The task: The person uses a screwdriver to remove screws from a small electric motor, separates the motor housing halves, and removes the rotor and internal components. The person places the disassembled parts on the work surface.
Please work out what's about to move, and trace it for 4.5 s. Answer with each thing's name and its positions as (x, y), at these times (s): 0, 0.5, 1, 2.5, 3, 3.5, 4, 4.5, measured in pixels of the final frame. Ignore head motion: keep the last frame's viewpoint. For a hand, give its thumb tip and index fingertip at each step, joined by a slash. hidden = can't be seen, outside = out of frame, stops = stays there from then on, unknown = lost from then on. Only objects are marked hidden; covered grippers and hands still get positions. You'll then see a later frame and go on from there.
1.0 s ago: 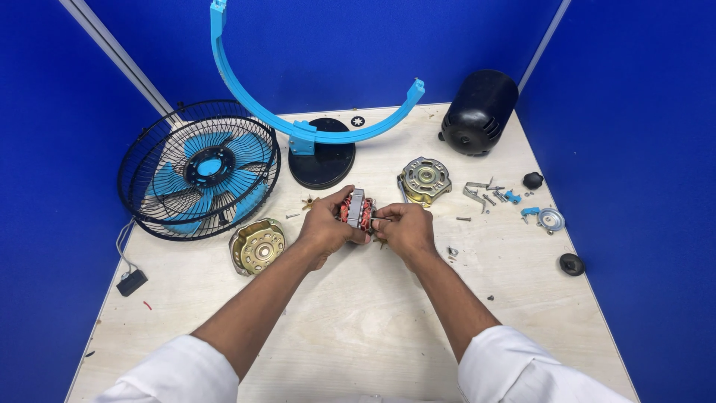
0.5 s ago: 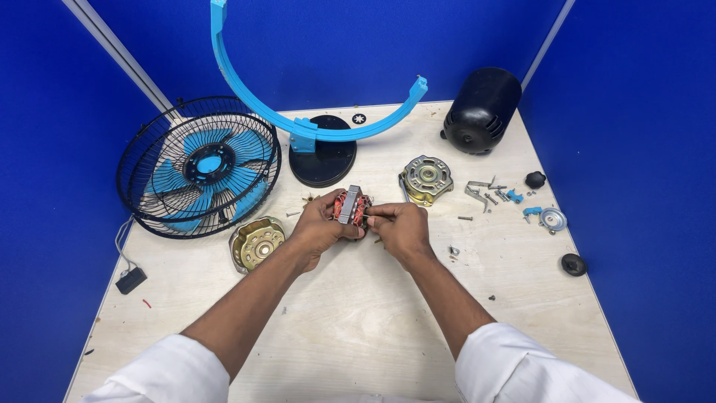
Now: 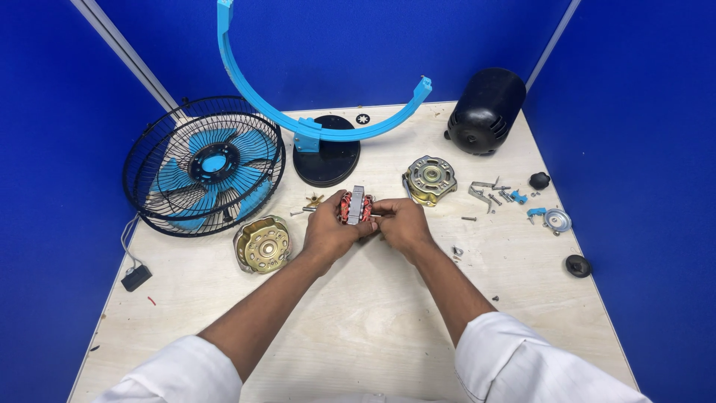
brass star-shaped washer: (386, 235) (390, 232) (394, 212) (385, 214) hidden hidden hidden hidden
brass star-shaped washer: (314, 200) (314, 200) (314, 200) (314, 200) (314, 200) (307, 203) (300, 206) (293, 208)
left hand: (376, 228)/(345, 194) (379, 233)/(343, 200) (377, 235)/(349, 208) (378, 235)/(345, 206) (376, 236)/(349, 207) (341, 211)/(332, 194) (319, 202)/(320, 191) (289, 211)/(293, 202)
right hand: (373, 220)/(367, 212) (386, 245)/(391, 223) (403, 206)/(391, 200) (386, 219)/(385, 212) (378, 224)/(368, 212) stops

